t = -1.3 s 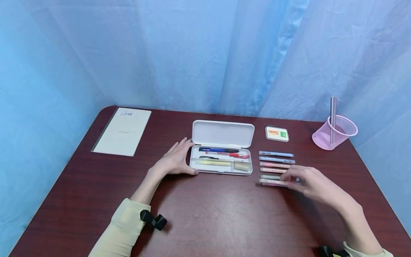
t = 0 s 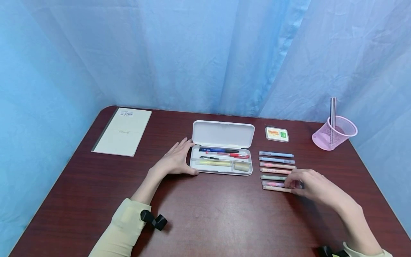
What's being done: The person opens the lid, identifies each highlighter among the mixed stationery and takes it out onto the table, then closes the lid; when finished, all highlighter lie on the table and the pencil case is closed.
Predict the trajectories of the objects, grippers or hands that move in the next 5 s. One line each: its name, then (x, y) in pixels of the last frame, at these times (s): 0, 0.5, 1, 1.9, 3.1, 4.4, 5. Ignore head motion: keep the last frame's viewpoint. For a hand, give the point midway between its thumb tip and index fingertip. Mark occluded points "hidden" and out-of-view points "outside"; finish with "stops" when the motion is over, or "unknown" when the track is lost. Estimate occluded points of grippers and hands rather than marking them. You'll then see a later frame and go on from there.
right hand: (290, 189) (290, 189) (290, 189) (254, 169) (222, 164) (223, 166) (228, 168)

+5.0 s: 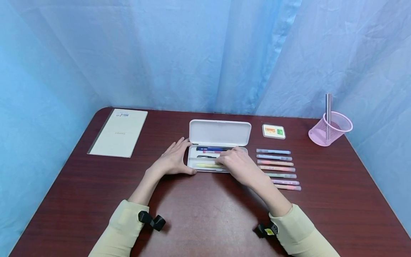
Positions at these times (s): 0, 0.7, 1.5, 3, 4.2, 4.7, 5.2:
yellow highlighter: (210, 166) (210, 165) (212, 161) (281, 189) stops
right hand: (225, 166) (221, 164) (228, 161) (292, 190) stops

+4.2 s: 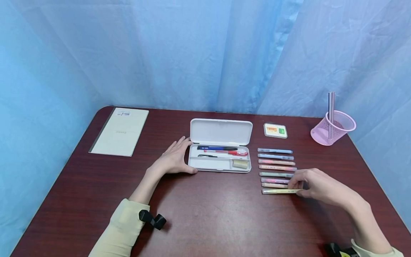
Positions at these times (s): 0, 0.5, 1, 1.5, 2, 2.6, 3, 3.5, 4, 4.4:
right hand: (294, 191) (293, 192) (294, 192) (294, 192) (294, 194) (295, 192) (292, 189) (273, 148) (255, 125) (249, 126)

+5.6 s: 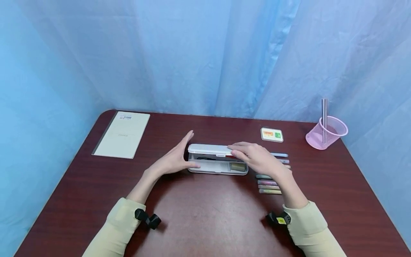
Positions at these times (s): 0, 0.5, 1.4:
left hand: (201, 148) (216, 155) (215, 162)
right hand: (232, 150) (225, 157) (225, 162)

